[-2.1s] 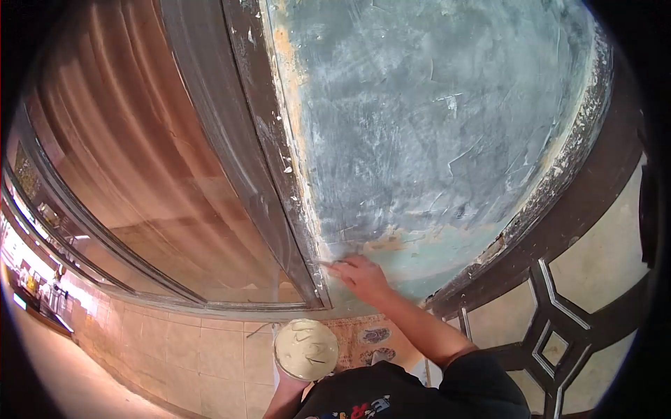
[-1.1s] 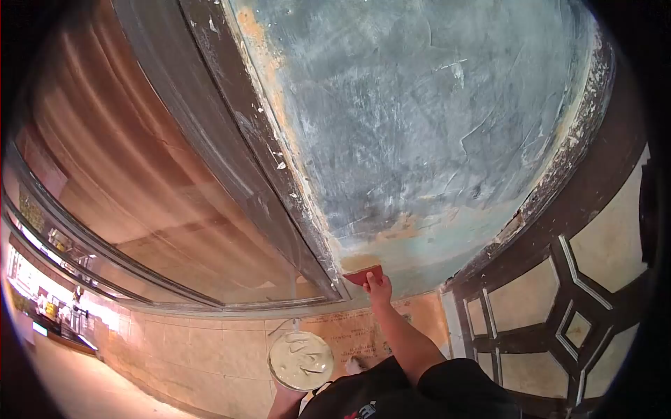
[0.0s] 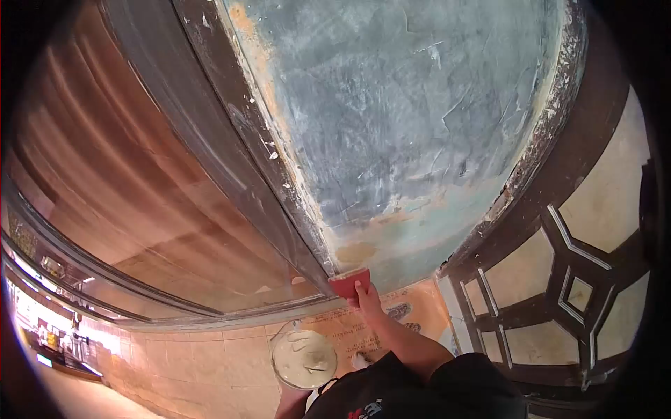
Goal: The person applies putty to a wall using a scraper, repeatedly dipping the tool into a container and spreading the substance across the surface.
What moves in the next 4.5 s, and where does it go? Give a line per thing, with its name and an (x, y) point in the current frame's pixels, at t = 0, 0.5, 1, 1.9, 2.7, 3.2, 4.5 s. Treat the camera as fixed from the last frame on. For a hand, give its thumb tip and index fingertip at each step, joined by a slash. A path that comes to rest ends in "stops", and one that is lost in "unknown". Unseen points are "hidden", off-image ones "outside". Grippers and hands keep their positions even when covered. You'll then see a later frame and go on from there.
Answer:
round tub of cream putty: (305, 360) (299, 359) (296, 357) (294, 355) (300, 354) (318, 347) (341, 337)
red plastic scraper: (350, 284) (347, 286) (338, 287) (352, 270) (364, 289) (385, 283) (405, 265)
left hand: (315, 365)/(303, 342) (305, 361)/(294, 340) (303, 360)/(291, 341) (302, 358)/(291, 338) (310, 360)/(295, 338) (328, 352)/(310, 330) (356, 347)/(334, 322)
right hand: (358, 280)/(357, 283) (355, 280)/(353, 285) (344, 281)/(341, 285) (361, 266)/(355, 269) (370, 285)/(371, 290) (390, 278)/(394, 285) (408, 264)/(415, 266)

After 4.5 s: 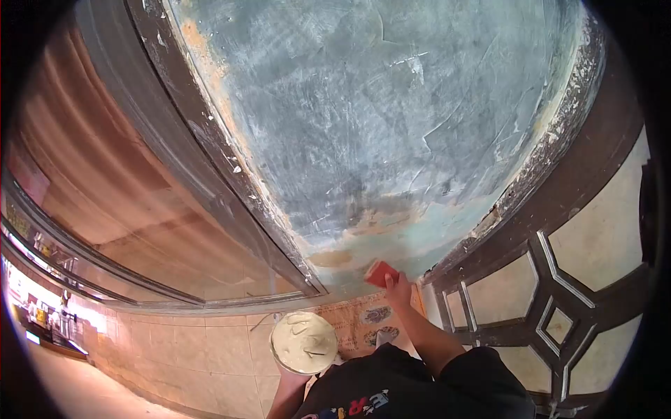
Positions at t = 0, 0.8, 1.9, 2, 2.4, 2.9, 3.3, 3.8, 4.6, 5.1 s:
round tub of cream putty: (304, 344) (298, 352) (296, 350) (298, 349) (297, 351) (300, 352) (301, 353) (304, 357) (297, 358) (289, 354)
red plastic scraper: (382, 274) (335, 266) (334, 285) (327, 273) (336, 288) (342, 276) (322, 285) (340, 301) (338, 300) (331, 267)
left hand: (317, 354)/(299, 328) (317, 359)/(294, 335) (316, 359)/(291, 333) (308, 354)/(292, 331) (316, 361)/(292, 336) (317, 360)/(291, 334) (321, 362)/(297, 337) (324, 366)/(297, 341) (318, 367)/(290, 342) (301, 360)/(284, 337)
right hand: (384, 274)/(392, 277) (342, 266)/(341, 266) (341, 285)/(340, 286) (333, 274)/(331, 275) (339, 287)/(337, 291) (346, 274)/(347, 278) (332, 288)/(339, 284) (346, 298)/(350, 299) (343, 301)/(344, 300) (334, 267)/(335, 268)

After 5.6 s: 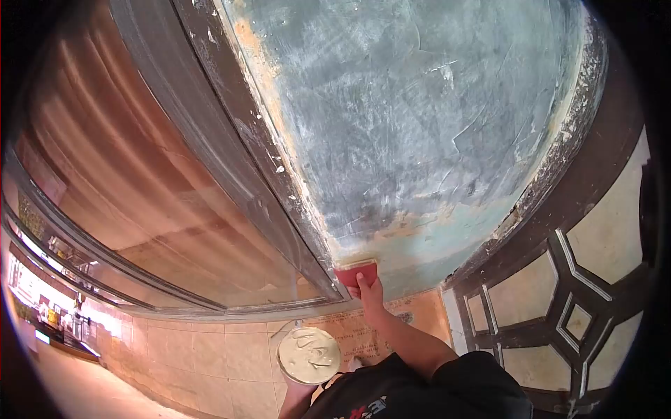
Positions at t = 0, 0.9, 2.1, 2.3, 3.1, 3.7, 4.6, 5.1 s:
round tub of cream putty: (309, 356) (301, 334) (363, 321) (377, 318) (374, 318) (337, 331) (332, 343) (333, 346)
red plastic scraper: (356, 273) (342, 290) (363, 282) (368, 280) (384, 273) (336, 324) (322, 340) (321, 339)
left hand: (317, 360)/(304, 340) (276, 326)/(294, 307) (331, 320)/(353, 295) (382, 317)/(375, 289) (356, 313)/(367, 292) (333, 321)/(334, 297) (328, 317)/(324, 294) (335, 313)/(329, 290)
right hand: (360, 273)/(361, 276) (361, 296)/(362, 285) (371, 277)/(373, 273) (376, 274)/(378, 274) (399, 284)/(399, 269) (345, 312)/(341, 305) (319, 325)/(319, 321) (319, 344)/(324, 345)

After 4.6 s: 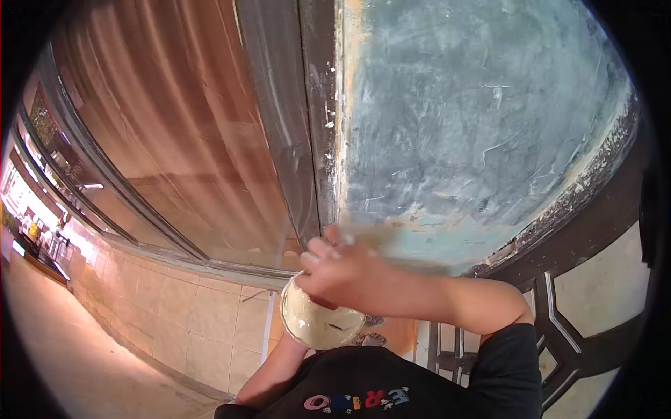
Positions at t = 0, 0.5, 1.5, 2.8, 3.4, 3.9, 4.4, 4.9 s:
round tub of cream putty: (322, 310) (323, 314) (300, 284) (309, 291) (305, 295) (293, 305) (283, 308) (274, 304)
red plastic scraper: (321, 300) (320, 299) (319, 297) (322, 262) (337, 275) (361, 281) (354, 276) (360, 272)
left hand: (326, 282)/(327, 260) (334, 280)/(333, 257) (327, 280)/(323, 255) (300, 269)/(321, 254) (282, 284)/(303, 267) (272, 295)/(293, 279) (264, 298)/(283, 283) (258, 300)/(273, 280)
right hand: (322, 284)/(324, 280) (319, 302)/(324, 304) (330, 303)/(327, 302) (335, 265)/(339, 249) (361, 270)/(364, 258) (368, 281)/(373, 275) (362, 275)/(363, 278) (366, 271)/(368, 276)

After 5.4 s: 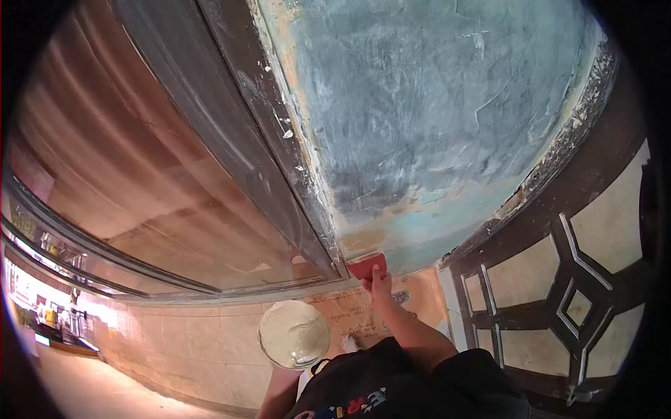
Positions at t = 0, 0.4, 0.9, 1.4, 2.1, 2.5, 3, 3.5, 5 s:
round tub of cream putty: (294, 335) (292, 335) (297, 335) (304, 321) (342, 314) (340, 305) (319, 292) (314, 290) (330, 302)
red plastic scraper: (367, 266) (365, 270) (385, 265) (368, 271) (340, 248) (343, 253) (366, 268) (343, 291) (319, 269)
left hand: (294, 339)/(291, 314) (307, 347)/(289, 317) (318, 349)/(294, 318) (286, 317)/(299, 296) (330, 288)/(344, 276) (325, 285)/(339, 269) (305, 283)/(312, 260) (341, 292)/(321, 265) (351, 298)/(326, 269)
right hand: (375, 262)/(375, 269) (371, 266)/(374, 272) (391, 262)/(393, 268) (378, 269)/(382, 263) (374, 259)/(374, 262) (387, 266)/(376, 268) (391, 284)/(378, 285) (353, 309)/(340, 306) (336, 295)/(332, 294)

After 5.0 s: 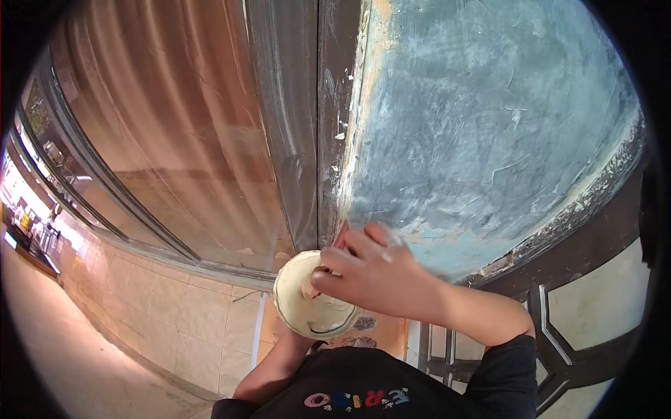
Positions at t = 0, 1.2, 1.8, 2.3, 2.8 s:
round tub of cream putty: (318, 295) (321, 300) (319, 298) (316, 302) (304, 311)
red plastic scraper: (329, 258) (327, 263) (330, 269) (379, 265) (371, 299)
left hand: (338, 298)/(324, 265) (351, 283)/(337, 251) (333, 287)/(336, 262) (313, 299)/(321, 278) (284, 300)/(307, 287)
right hand: (336, 285)/(334, 283) (342, 259)/(342, 246) (350, 266)/(352, 248) (398, 270)/(397, 262) (380, 298)/(380, 297)

